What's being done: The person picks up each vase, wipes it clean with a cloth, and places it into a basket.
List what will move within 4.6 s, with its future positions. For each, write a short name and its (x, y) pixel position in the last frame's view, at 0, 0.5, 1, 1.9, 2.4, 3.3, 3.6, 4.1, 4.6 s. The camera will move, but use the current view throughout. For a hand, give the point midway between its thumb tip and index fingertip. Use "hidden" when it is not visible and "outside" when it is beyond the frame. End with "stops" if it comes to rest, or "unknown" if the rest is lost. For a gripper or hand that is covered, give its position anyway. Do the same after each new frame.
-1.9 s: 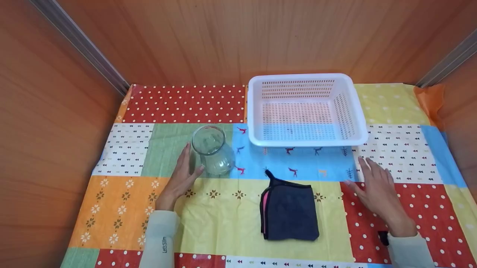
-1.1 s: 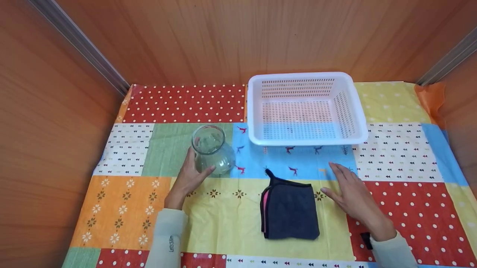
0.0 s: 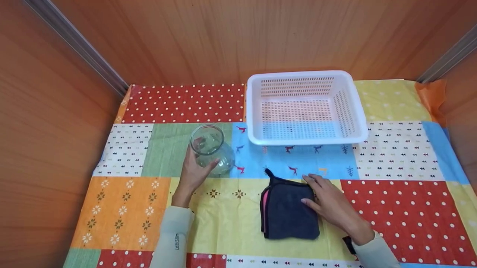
clear glass vase: (213, 150) (212, 150) (213, 150) (213, 151) (213, 151) (213, 151) (217, 153) (221, 155) (222, 156)
dark gray and pink cloth: (290, 210) (290, 210) (289, 211) (289, 214) (291, 214) (290, 190) (289, 181) (279, 175) (266, 172)
left hand: (207, 149) (207, 149) (207, 149) (206, 148) (207, 149) (207, 149) (211, 152) (213, 155) (216, 156)
right hand: (299, 189) (298, 191) (299, 190) (297, 198) (301, 204) (296, 187) (295, 183) (282, 184) (265, 182)

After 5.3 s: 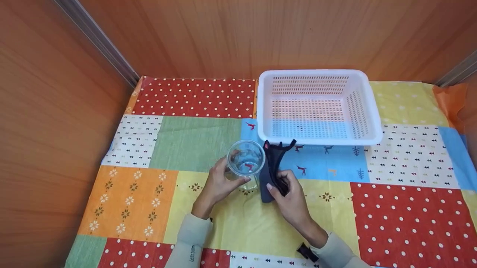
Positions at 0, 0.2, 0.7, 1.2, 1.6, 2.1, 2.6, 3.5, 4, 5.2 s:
clear glass vase: (247, 165) (250, 168) (256, 172) (263, 175) stops
dark gray and pink cloth: (271, 171) (274, 172) (280, 174) (287, 175) (289, 174) (289, 174) (289, 175) (286, 174) (283, 176) (282, 179)
left hand: (240, 165) (244, 167) (250, 172) (257, 174) stops
right hand: (267, 180) (267, 181) (272, 181) (281, 182) (283, 182) (278, 188) (284, 188) (279, 183) (279, 175) (277, 178)

